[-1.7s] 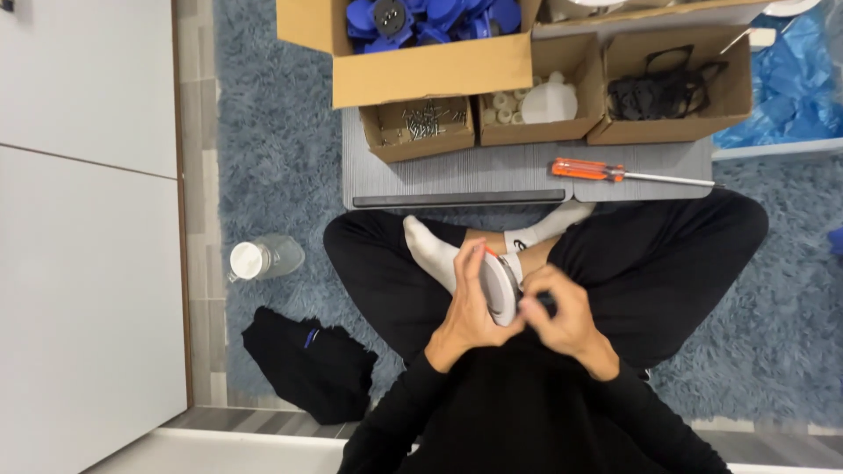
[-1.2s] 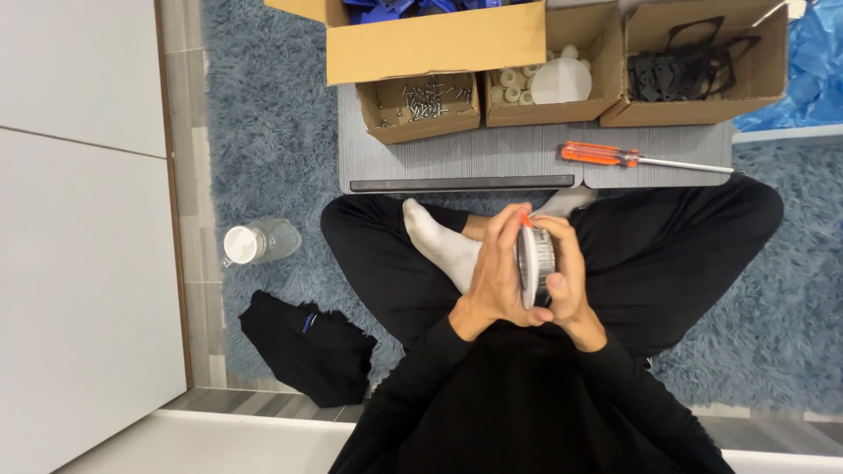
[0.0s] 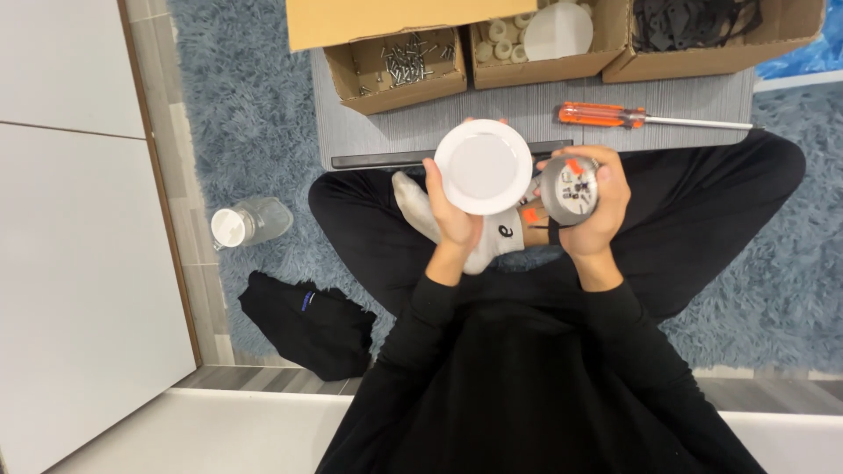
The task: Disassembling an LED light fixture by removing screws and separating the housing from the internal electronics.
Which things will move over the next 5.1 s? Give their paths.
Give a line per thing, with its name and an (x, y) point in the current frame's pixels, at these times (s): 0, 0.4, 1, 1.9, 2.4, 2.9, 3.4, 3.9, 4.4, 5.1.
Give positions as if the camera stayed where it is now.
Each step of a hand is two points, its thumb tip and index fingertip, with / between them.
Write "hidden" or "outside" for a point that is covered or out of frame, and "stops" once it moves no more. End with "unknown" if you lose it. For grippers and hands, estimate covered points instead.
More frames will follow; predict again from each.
orange-handled screwdriver: (635, 118) (635, 118) (635, 118) (642, 119) (714, 168) (688, 158) (664, 175) (674, 201) (651, 175) (631, 177)
metal LED housing with orange clips: (569, 190) (588, 191) (565, 195) (543, 159) stops
white plastic trim ring: (483, 166) (454, 138) (439, 144) stops
frosted white diffuser disc: (483, 166) (454, 138) (439, 144) stops
left hand: (429, 158)/(462, 122) (426, 165)/(410, 137) (541, 251)/(490, 153) (565, 182)/(536, 127) (567, 181)/(538, 127) (565, 180)/(537, 127) (568, 179)/(538, 128) (555, 174)/(537, 129) (560, 172)/(538, 127) (565, 174)/(539, 127)
right hand: (607, 168)/(566, 155) (627, 162)/(577, 157) (596, 162)/(565, 164) (637, 124)/(650, 105) (753, 167)/(808, 159) (710, 158)/(838, 140) (665, 176)/(771, 173) (682, 203)/(721, 193) (673, 184)/(776, 170) (646, 192)/(726, 177)

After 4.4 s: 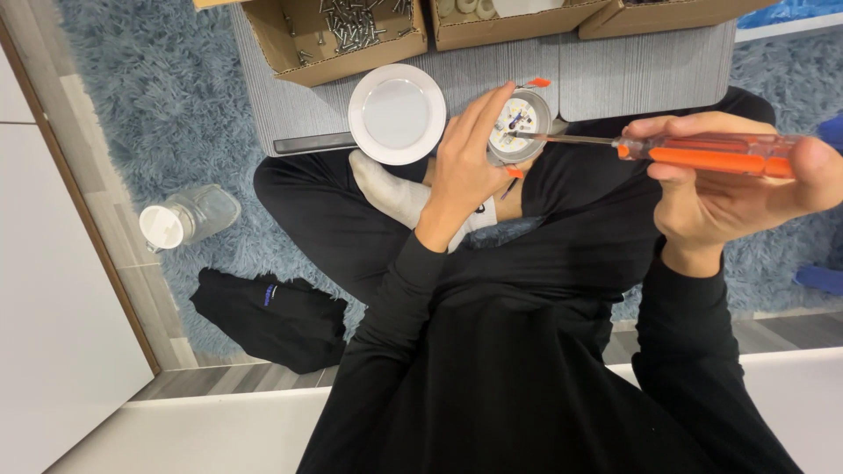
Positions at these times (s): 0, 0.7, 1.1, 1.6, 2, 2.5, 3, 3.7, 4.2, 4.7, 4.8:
orange-handled screwdriver: (645, 149) (626, 153) (611, 169) (648, 127) (644, 124) (642, 123) (638, 125) (611, 104) (638, 150) (752, 193) (727, 196)
metal LED housing with orange clips: (519, 126) (520, 126) (520, 124) (521, 124) (521, 124) (521, 125) (522, 125) (520, 125) (534, 126) (498, 149) (465, 143)
left hand: (533, 139)/(509, 89) (539, 141)/(510, 89) (537, 140)/(511, 89) (527, 136)/(513, 87) (530, 136)/(511, 88) (537, 139)/(512, 88) (536, 138)/(513, 87) (536, 137)/(511, 90) (558, 155)/(528, 91) (500, 155)/(507, 122) (446, 134)/(491, 121)
right hand: (666, 156)/(799, 146) (639, 169)/(744, 156) (671, 194)/(645, 176) (670, 128)/(806, 124) (663, 127)/(796, 113) (662, 122)/(792, 117) (658, 122)/(785, 117) (602, 109)/(727, 70) (646, 154)/(778, 170) outside/(836, 186) (839, 242)/(815, 199)

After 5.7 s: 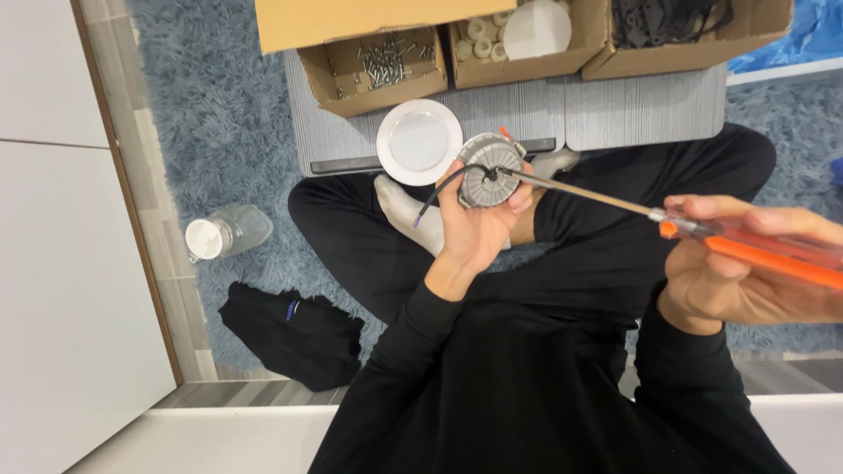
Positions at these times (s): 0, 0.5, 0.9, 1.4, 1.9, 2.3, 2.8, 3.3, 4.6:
orange-handled screwdriver: (678, 228) (676, 233) (678, 232) (667, 242) (660, 254) (662, 287) (661, 253) (658, 241) (556, 231)
metal LED housing with orange clips: (490, 171) (487, 173) (490, 173) (492, 173) (492, 173) (490, 171) (486, 172) (491, 172) (505, 226)
left hand: (458, 159)/(510, 140) (458, 161)/(512, 160) (461, 163)/(516, 167) (464, 162)/(511, 146) (472, 165)/(506, 145) (467, 161)/(502, 144) (461, 162)/(497, 137) (472, 166)/(501, 138) (484, 218)/(489, 207)
right hand: (732, 258)/outside (732, 273)/outside (735, 272)/outside (707, 281)/(772, 257) (738, 300)/(713, 263) (679, 336)/(704, 304) (698, 277)/(796, 293) (715, 275)/(727, 240) (514, 245)/(530, 199)

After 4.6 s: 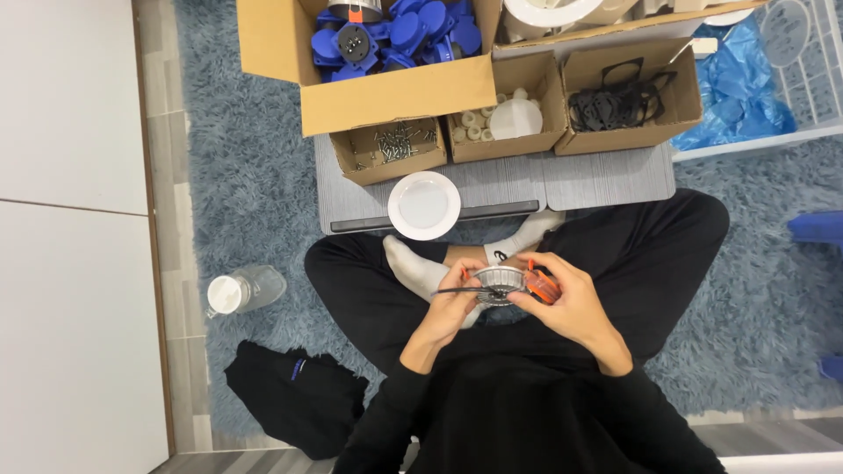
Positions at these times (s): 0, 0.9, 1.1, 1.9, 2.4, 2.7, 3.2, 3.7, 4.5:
orange-handled screwdriver: (543, 286) (577, 267) (578, 268) (572, 281) (555, 256) (577, 209) (588, 175) (584, 174) (573, 173)
metal LED housing with orange clips: (499, 284) (510, 252) (515, 262) (512, 260) (503, 253) (489, 234) (433, 102) (402, 43) (402, 43)
white plastic trim ring: (424, 205) (424, 205) (424, 205) (424, 205) (424, 205) (424, 205) (424, 205) (424, 205) (520, 248)
frosted white diffuser disc: (424, 205) (424, 205) (424, 205) (424, 205) (424, 205) (424, 205) (424, 205) (424, 205) (523, 245)
left hand: (479, 277)/(484, 267) (490, 267)/(461, 264) (493, 272)/(471, 252) (484, 266)/(485, 256) (487, 267)/(470, 236) (471, 252)/(458, 233) (407, 140)/(382, 115) (386, 156)/(375, 140) (533, 274)/(533, 230)
right hand: (507, 300)/(518, 258) (526, 262)/(557, 258) (527, 268)/(553, 237) (532, 256)/(548, 235) (515, 259)/(526, 230) (538, 208)/(554, 181) (537, 176)/(539, 166) (532, 182)/(537, 166) (567, 250)/(537, 226)

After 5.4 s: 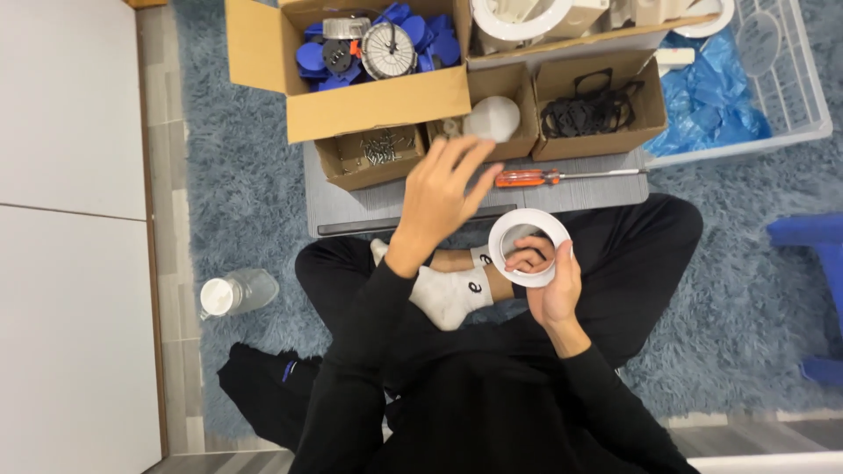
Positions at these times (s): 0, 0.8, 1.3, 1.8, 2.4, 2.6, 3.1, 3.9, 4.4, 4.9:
white plastic trim ring: (529, 248) (468, 284) (462, 262) (459, 252) (471, 225) (527, 91) outside stops
left hand: (499, 169)/(496, 142) (457, 276)/(461, 291) (424, 275)/(440, 262) (430, 273)/(430, 281) (417, 262)/(414, 263) (426, 267)/(425, 267) (442, 272)/(439, 272) (444, 254)/(441, 262) stops
right hand: (571, 240)/(536, 234) (502, 264)/(482, 254) (487, 265)/(490, 253) (490, 257)/(488, 251) (502, 225)/(505, 211) (558, 110)/(586, 75) outside (692, 68)/(696, 65) unknown

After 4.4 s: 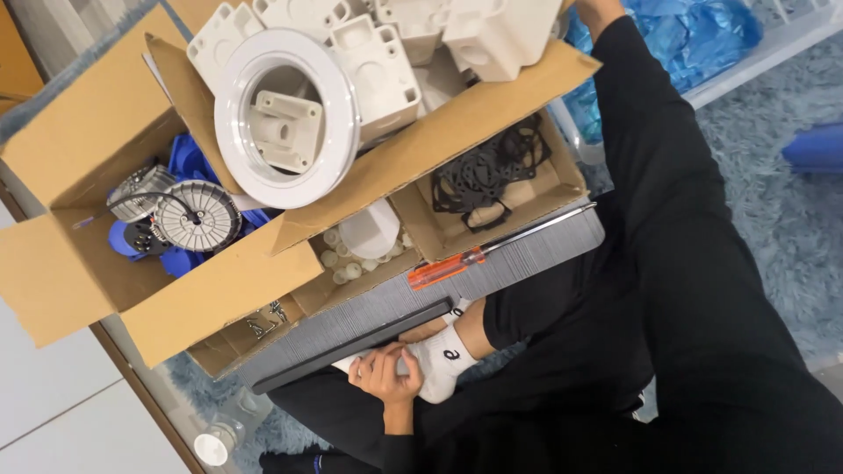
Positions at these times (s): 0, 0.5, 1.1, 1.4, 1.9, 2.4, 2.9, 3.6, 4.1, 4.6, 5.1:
metal LED housing with orange clips: hidden hidden (720, 248) (489, 358) (443, 407) (449, 394) (431, 411) (434, 404) (472, 351) (475, 346) (444, 362)
round white light cover with diffuser: hidden hidden (719, 242) (487, 359) (430, 423) (434, 411) (415, 426) (387, 402) (335, 366) (316, 358) (316, 358)
left hand: (399, 350)/(402, 361) (400, 348)/(404, 356) (408, 375)/(409, 378) (440, 473)/(404, 440) (469, 432)/(415, 387) (474, 441)/(405, 373) (445, 473)/(393, 378) (353, 411)/(389, 341) (320, 377)/(318, 349) (370, 401)/(362, 376) (471, 395)/(407, 346)

